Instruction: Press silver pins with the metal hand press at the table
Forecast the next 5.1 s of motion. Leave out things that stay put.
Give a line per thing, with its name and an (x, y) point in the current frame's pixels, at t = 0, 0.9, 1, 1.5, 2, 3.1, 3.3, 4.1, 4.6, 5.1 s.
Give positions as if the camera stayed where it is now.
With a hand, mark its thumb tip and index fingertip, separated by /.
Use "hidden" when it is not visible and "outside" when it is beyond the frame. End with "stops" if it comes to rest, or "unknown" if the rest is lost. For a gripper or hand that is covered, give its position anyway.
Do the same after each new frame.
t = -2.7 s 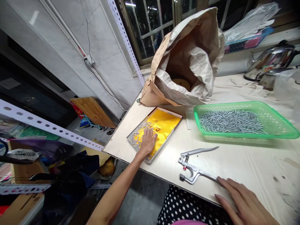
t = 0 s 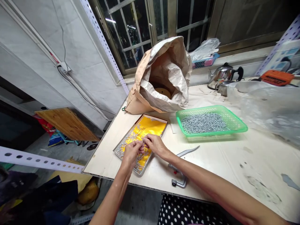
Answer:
metal hand press: (180, 170) (183, 168) (183, 169) (185, 169) (185, 170) (185, 174) (185, 174) (193, 170) (189, 171) (185, 169)
small silver pin: (143, 143) (175, 171) (177, 173) (178, 175) (177, 178) (178, 183) (178, 183) hidden hidden hidden
left hand: (145, 142)/(143, 144) (180, 172)/(175, 175) (182, 173)/(176, 177) (184, 174)/(176, 178) (181, 177)/(178, 181) (185, 184)/(178, 187) (186, 184)/(178, 186) (199, 183)/(196, 158) (205, 177)/(192, 171) (208, 191)/(200, 168)
right hand: (144, 138)/(143, 143) (200, 180)/(193, 173) (203, 183)/(196, 174) (205, 183)/(195, 173) (205, 184)/(194, 175) (198, 183)/(188, 153) (197, 181)/(190, 157) (209, 188)/(202, 165) (203, 172)/(205, 174) (202, 164)/(199, 159)

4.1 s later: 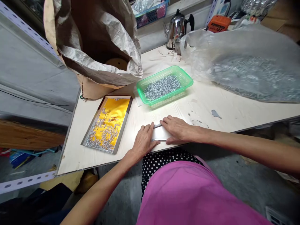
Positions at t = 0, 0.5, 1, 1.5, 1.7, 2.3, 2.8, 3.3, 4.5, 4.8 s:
metal hand press: (153, 134) (151, 135) (147, 135) (145, 141) (143, 141) (142, 143) (147, 141) stops
small silver pin: hidden hidden hidden hidden hidden hidden (120, 127) (142, 147) stops
left hand: (160, 141)/(156, 123) (163, 135)/(155, 134) (166, 143)/(159, 130) (176, 154)/(168, 138) (180, 174)/(176, 163) (117, 129)/(119, 129) (122, 128)/(122, 130) (146, 145)/(142, 150) (143, 148)/(142, 150) (144, 148)/(142, 150)
right hand: (167, 141)/(161, 127) (162, 132)/(164, 133) (160, 126)/(159, 123) (142, 139)/(141, 138) (138, 150)/(141, 150) (151, 100)/(150, 98) (161, 141)/(163, 143) (163, 140)/(163, 143) (159, 144)/(159, 137) (159, 144)/(151, 125)

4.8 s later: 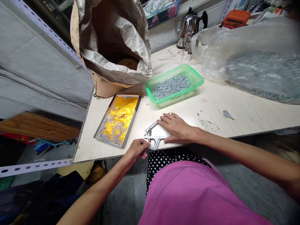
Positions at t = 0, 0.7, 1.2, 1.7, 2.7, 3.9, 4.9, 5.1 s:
metal hand press: (155, 137) (155, 136) (159, 131) (157, 131) (152, 133) stops
left hand: (150, 144)/(148, 146) (151, 143)/(148, 139) (163, 138)/(161, 122) (164, 130)/(160, 129) (178, 142)/(174, 132) (124, 119)/(127, 120) (148, 135)/(146, 141) (148, 138)/(146, 143)
right hand: (165, 141)/(158, 122) (165, 137)/(162, 128) (170, 138)/(166, 125) (166, 127)/(169, 127) (149, 137)/(149, 137) (162, 129)/(160, 130) (167, 133)/(162, 135) (167, 134)/(162, 135)

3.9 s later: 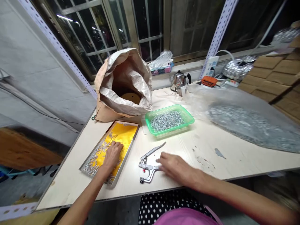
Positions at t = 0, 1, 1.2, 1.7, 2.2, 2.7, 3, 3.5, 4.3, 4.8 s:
small silver pin: hidden (144, 174) (143, 176) (144, 179) (144, 181) hidden hidden hidden hidden hidden
left hand: (122, 147)/(124, 149) (146, 171)/(143, 178) (145, 174)/(143, 180) (146, 178)/(144, 182) (143, 176)/(141, 184) (158, 175)/(157, 155) (160, 168)/(156, 162) (164, 174)/(161, 160) (180, 193)/(173, 172) (121, 154)/(120, 155)
right hand: (161, 165)/(159, 165) (166, 170)/(160, 171) (167, 170)/(160, 172) (161, 176)/(155, 153) (161, 173)/(159, 159) (166, 176)/(161, 158) (164, 164)/(163, 161) (163, 159)/(162, 152) (138, 179)/(140, 180) (159, 131)/(158, 128)

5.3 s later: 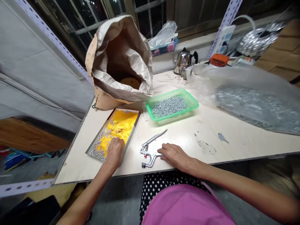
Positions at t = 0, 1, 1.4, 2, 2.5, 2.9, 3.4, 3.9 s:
left hand: (120, 145)/(122, 146) (132, 161)/(134, 163) (148, 158)/(144, 163) (150, 165)/(144, 168) (146, 163)/(143, 167) (160, 161)/(161, 144) (161, 153)/(156, 152) (176, 172)/(172, 156)
right hand: (163, 158)/(161, 156) (163, 158)/(161, 156) (162, 158)/(161, 156) (162, 162)/(156, 140) (161, 159)/(154, 142) (167, 163)/(161, 143) (165, 151)/(166, 154) (164, 139)/(164, 138)

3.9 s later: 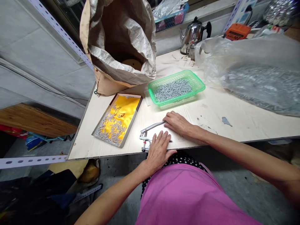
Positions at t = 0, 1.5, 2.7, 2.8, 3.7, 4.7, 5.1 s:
left hand: (175, 151)/(172, 137) (118, 123)/(118, 125) (116, 131)/(114, 133) (111, 132)/(108, 134) (151, 143)/(143, 148) (152, 145)/(147, 146) (153, 145)/(146, 146)
right hand: (165, 122)/(165, 121) (158, 140)/(156, 137) (116, 123)/(117, 126) (107, 117)/(107, 117) (163, 139)/(162, 139) (154, 124)/(154, 125) (158, 126)/(156, 123)

